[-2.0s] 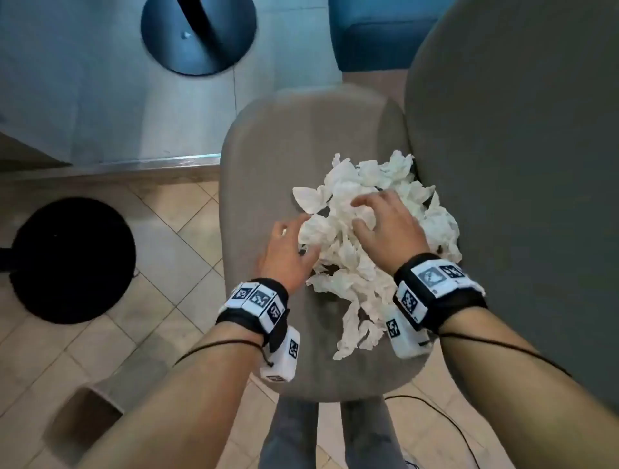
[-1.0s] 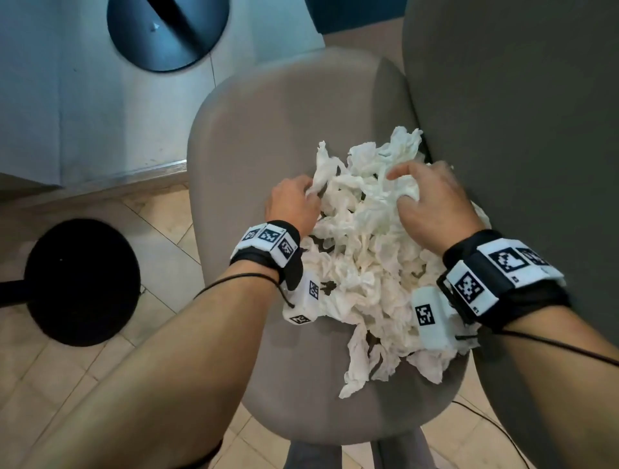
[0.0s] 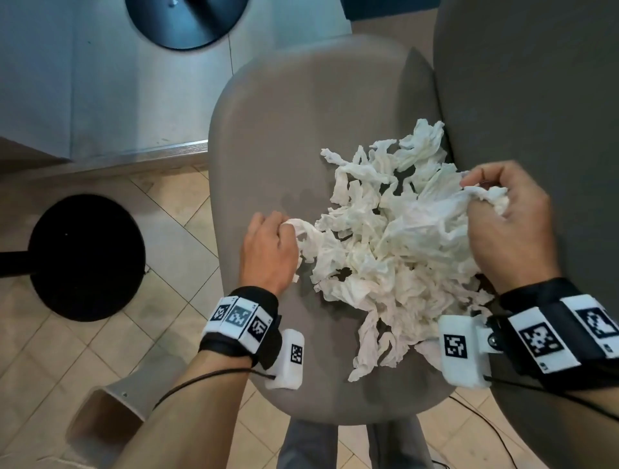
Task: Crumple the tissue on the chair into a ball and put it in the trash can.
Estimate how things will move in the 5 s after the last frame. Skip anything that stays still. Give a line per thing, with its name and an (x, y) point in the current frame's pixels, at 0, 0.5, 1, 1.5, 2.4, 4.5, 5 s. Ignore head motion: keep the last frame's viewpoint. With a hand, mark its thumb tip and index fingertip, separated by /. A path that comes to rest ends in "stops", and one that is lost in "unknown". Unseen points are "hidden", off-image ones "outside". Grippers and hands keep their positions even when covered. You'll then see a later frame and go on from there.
white tissue wad: (296, 230) (271, 254) (313, 291) (260, 409) outside hidden hidden
white tissue wad: (491, 199) (525, 222) (488, 228) (357, 303) outside hidden hidden
left hand: (281, 223)/(288, 236) (287, 252)/(285, 244) (325, 288)/(344, 272) (269, 394)/(281, 374) outside unknown
right hand: (476, 205)/(461, 187) (479, 241)/(503, 235) (425, 248)/(454, 227) (321, 295)/(329, 304) outside unknown

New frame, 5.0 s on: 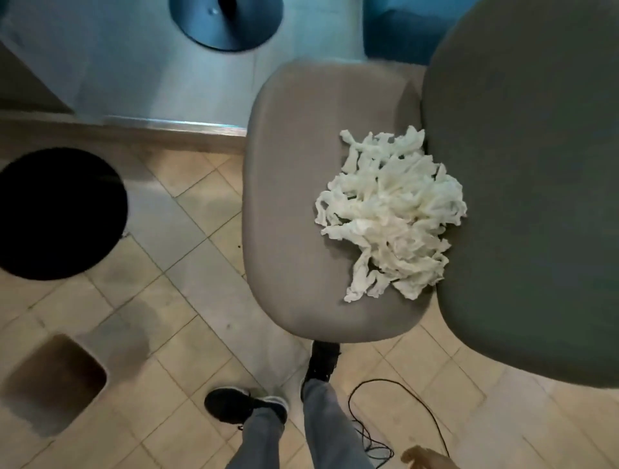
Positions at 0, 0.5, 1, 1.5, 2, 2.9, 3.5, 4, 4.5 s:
white tissue wad: hidden hidden (358, 225) (357, 185) (388, 159) (328, 188) (326, 205) (317, 211) (316, 217)
white tissue wad: hidden hidden (444, 192) (457, 184) (441, 180) (432, 191) (419, 209) (420, 209) (455, 215)

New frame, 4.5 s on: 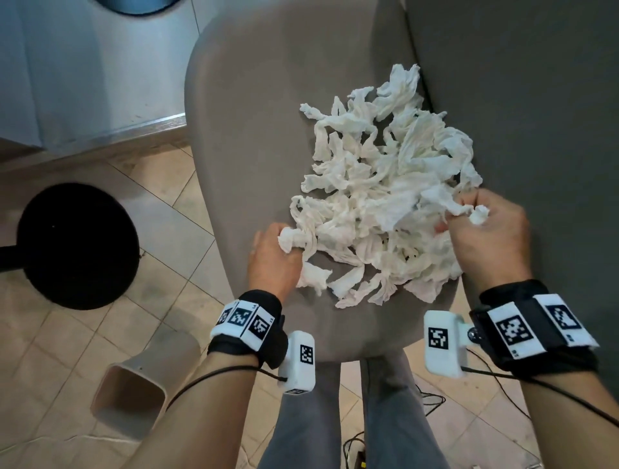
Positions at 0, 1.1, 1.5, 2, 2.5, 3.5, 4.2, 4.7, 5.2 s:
white tissue wad: (290, 240) (268, 257) (282, 282) (229, 393) outside outside hidden hidden hidden
white tissue wad: (466, 211) (468, 225) (477, 204) (375, 332) outside (94, 452) hidden hidden hidden
left hand: (293, 244)/(294, 234) (267, 235)/(271, 254) (291, 252)/(285, 255) (190, 363)/(254, 361) outside outside (119, 446)/(99, 444) unknown
right hand: (451, 223)/(446, 211) (452, 227)/(459, 241) (459, 203)/(458, 204) (369, 286)/(424, 326) outside (98, 456)/(89, 448) (130, 421)/(124, 410) unknown

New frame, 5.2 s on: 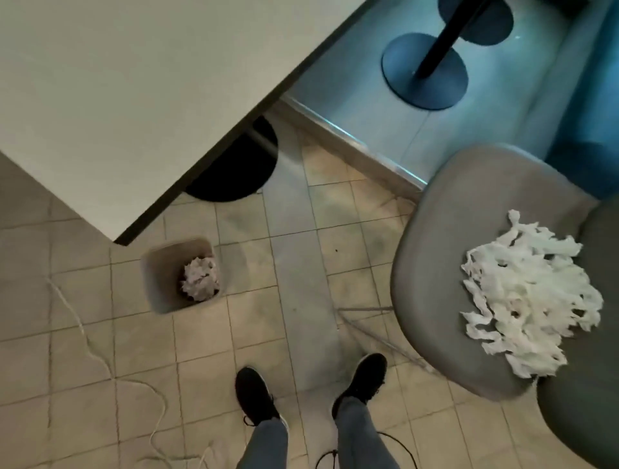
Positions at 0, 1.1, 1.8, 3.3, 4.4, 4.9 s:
white tissue wad: hidden hidden hidden (518, 226) (475, 253) (455, 252)
white tissue wad: hidden (567, 248) (569, 249) (597, 300) (543, 299) (565, 317)

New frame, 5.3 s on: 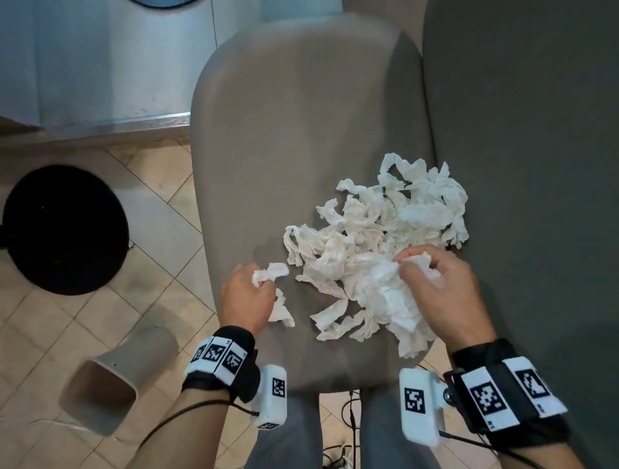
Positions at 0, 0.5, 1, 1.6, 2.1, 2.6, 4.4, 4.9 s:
white tissue wad: (274, 288) (310, 339) (237, 435) outside outside outside hidden hidden
white tissue wad: (401, 288) (390, 380) (317, 433) outside outside outside hidden hidden
left hand: (262, 283)/(263, 286) (289, 335)/(296, 321) (234, 416)/(220, 422) outside outside outside outside unknown
right hand: (402, 265)/(397, 267) (361, 351)/(359, 344) (287, 428)/(309, 425) outside outside outside (159, 447)/(154, 438) unknown

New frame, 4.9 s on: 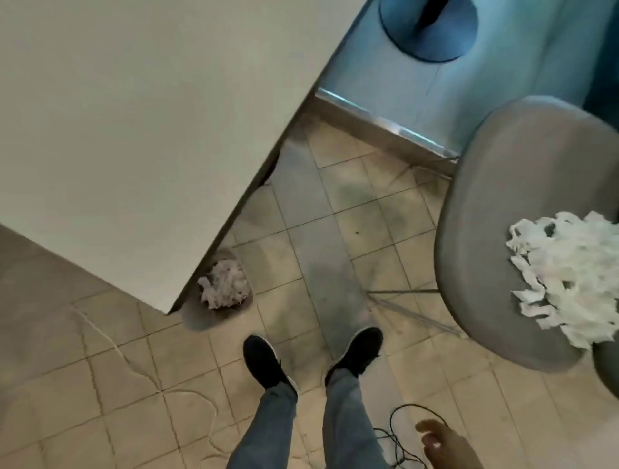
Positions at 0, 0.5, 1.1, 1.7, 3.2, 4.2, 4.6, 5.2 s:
white tissue wad: hidden hidden hidden (598, 253) (600, 245) outside (605, 221) (605, 230)
white tissue wad: hidden hidden hidden outside (604, 302) (613, 299) outside outside

